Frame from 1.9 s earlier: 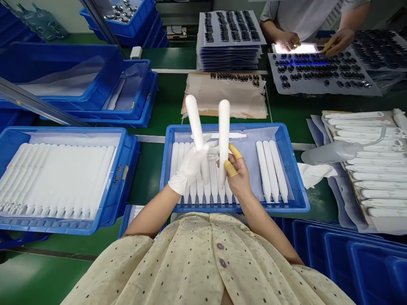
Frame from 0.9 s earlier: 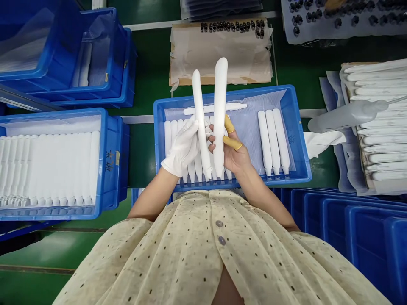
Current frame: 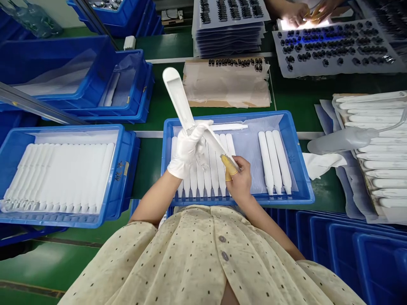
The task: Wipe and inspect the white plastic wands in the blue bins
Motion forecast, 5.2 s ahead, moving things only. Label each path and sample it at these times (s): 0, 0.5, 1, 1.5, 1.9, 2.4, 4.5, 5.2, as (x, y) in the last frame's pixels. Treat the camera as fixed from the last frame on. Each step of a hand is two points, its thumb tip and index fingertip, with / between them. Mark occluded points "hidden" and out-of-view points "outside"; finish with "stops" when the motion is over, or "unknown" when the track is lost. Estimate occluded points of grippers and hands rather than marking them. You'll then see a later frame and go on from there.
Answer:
white plastic wand: (184, 114) (201, 144) (224, 159) (255, 160) (216, 160) stops
white plastic wand: (219, 150) (245, 156) (241, 163) (215, 161) stops
white plastic wand: (266, 163) (266, 163) (266, 163) (266, 163) (266, 163) (266, 163) (180, 157) (190, 139)
white plastic wand: (274, 162) (274, 162) (274, 162) (274, 162) (274, 162) (274, 162) (192, 149) (206, 138)
shallow blue plastic bin: (236, 158) (236, 158) (236, 158) (236, 158) (230, 155) (202, 156) (196, 162) (196, 162)
left hand: (208, 125)/(212, 130) (201, 128)/(211, 132) (224, 151)/(221, 145) (250, 180)/(250, 164) (243, 209)/(250, 194) unknown
right hand: (227, 170)/(221, 159) (245, 162)/(247, 148) (239, 165)/(240, 155) (251, 170)/(251, 157) (286, 167)/(293, 155) (268, 162)/(270, 151) (202, 206)/(198, 192) (203, 195)/(199, 177)

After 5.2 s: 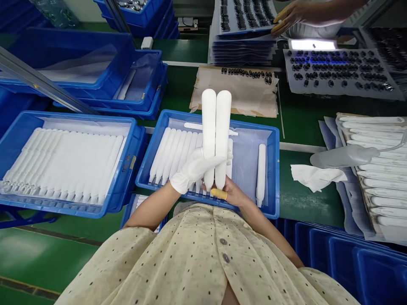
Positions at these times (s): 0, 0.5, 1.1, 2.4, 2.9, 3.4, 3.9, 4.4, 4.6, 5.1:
white plastic wand: (209, 138) (193, 139) (207, 147) (204, 149) (205, 152) (206, 156) (204, 153) (214, 154) (220, 159) (243, 170)
white plastic wand: (222, 139) (233, 142) (226, 152) (221, 146) (224, 155) (223, 161) (242, 167) (236, 168) stops
left hand: (226, 156)/(227, 153) (196, 133)/(209, 131) (211, 146)/(212, 142) (207, 144)/(213, 132) (207, 141)/(221, 136) (207, 142)/(219, 142) (201, 134)/(212, 132) (212, 143)/(226, 141) (220, 146)/(225, 135) (243, 175)/(248, 165)
right hand: (211, 194)/(206, 177) (222, 162)/(225, 145) (227, 160)/(222, 148) (218, 172)/(221, 153) (223, 172)/(222, 152) (220, 168)/(222, 154) (242, 167)/(247, 157) (236, 168)/(240, 158) (227, 168)/(212, 164) (245, 176)/(243, 168)

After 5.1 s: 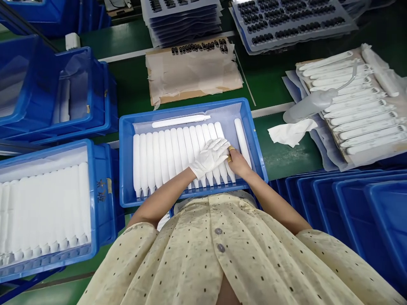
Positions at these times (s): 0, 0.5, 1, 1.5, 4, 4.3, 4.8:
white plastic wand: (225, 151) (227, 150) (206, 157) stops
white plastic wand: (243, 143) (240, 142) (181, 157) (163, 160) (164, 167) (158, 156) (138, 146)
white plastic wand: (181, 120) (181, 120) (181, 120) (183, 120) (187, 156) (187, 147) (195, 138)
left hand: (226, 155)/(228, 144) (226, 161)/(229, 150) (191, 148)/(193, 143) (173, 149)/(174, 142) (168, 121)/(158, 118) (178, 136)/(180, 124) (172, 145)/(177, 138)
right hand: (229, 155)/(226, 149) (241, 150)/(238, 138) (205, 125)/(201, 124) (202, 124)/(200, 117) (189, 190)/(188, 180) (189, 185)/(188, 176) (193, 154)/(194, 139)

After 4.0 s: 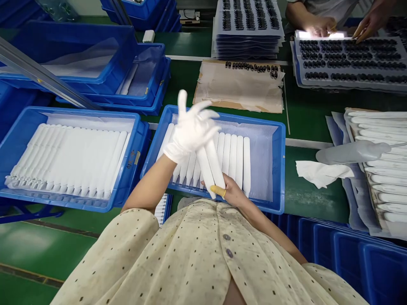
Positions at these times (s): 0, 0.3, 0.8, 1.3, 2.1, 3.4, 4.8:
white plastic wand: (233, 158) (233, 158) hidden hidden hidden hidden (239, 172)
white plastic wand: (226, 157) (226, 157) hidden hidden hidden hidden (231, 171)
white plastic wand: (247, 166) (247, 166) (247, 166) (247, 166) (247, 166) (247, 166) (244, 182)
white plastic wand: (240, 163) (240, 163) (240, 163) (240, 163) (240, 163) hidden (246, 174)
white plastic wand: (202, 158) (206, 148) (195, 134) (209, 146) (208, 145) (244, 166) (266, 176)
white plastic wand: (213, 158) (218, 149) (227, 144) (226, 149) (224, 144) (254, 170) (260, 175)
shallow blue plastic bin: (216, 158) (216, 158) (216, 158) (216, 158) (216, 158) (216, 158) (226, 169)
left hand: (216, 122)/(210, 117) (222, 137)/(223, 128) (212, 143)/(214, 139) (213, 150)/(214, 141) (212, 150)/(215, 140) (246, 161)/(240, 158) (155, 158)/(152, 158)
right hand: (208, 188)/(207, 180) (209, 184)/(208, 176) (225, 157)/(227, 145) (226, 158)/(221, 148) (217, 167)/(222, 146) (251, 170)/(254, 158) (287, 190)/(292, 176)

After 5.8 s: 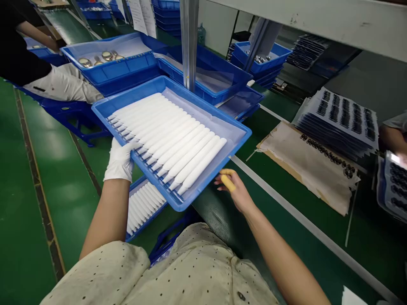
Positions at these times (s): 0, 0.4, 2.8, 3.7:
white plastic wand: (179, 147) (164, 134) hidden hidden
white plastic wand: (174, 143) (161, 130) hidden hidden
white plastic wand: (189, 157) (171, 143) hidden hidden
white plastic wand: (184, 152) (168, 138) hidden hidden
white plastic wand: (203, 165) (185, 152) hidden (211, 157)
white plastic wand: (196, 162) (180, 149) hidden (212, 155)
shallow blue plastic bin: (170, 136) (154, 123) (173, 127) (173, 127)
blue plastic bin with tape scrap: hidden hidden outside (287, 228)
white plastic wand: hidden hidden (289, 209) (233, 186)
white plastic wand: hidden hidden (297, 226) (240, 192)
left hand: (140, 141)/(129, 128) (121, 130)/(112, 115) (246, 202)/(251, 193) (225, 182)/(223, 177)
right hand: (219, 174)/(219, 174) (183, 150)/(196, 152) unknown

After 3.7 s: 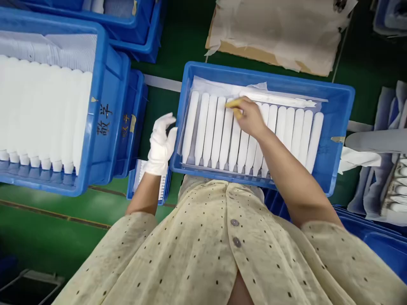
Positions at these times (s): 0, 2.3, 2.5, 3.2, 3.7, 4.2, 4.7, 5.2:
white plastic wand: (190, 126) (230, 68) (245, 59) (253, 77) (273, 76) (256, 100) (244, 117) (243, 111)
white plastic wand: (202, 128) (201, 56) (210, 51) (225, 68) (239, 69) (284, 87) (266, 105) (255, 114)
white wiping cloth: (356, 159) (239, 121) (256, 130) (268, 131) (369, 151) (370, 174) stops
left hand: (176, 130)/(176, 123) (229, 92)/(235, 90) (240, 93)/(249, 95) (245, 92)/(255, 100) (259, 108)/(262, 113) unknown
right hand: (235, 112)/(229, 108) (238, 121)/(234, 119) (254, 123)/(238, 119) (273, 121)/(274, 115) (396, 150)/outside (288, 90)/(277, 85) (297, 87)/(267, 93) (273, 107)/(253, 103)

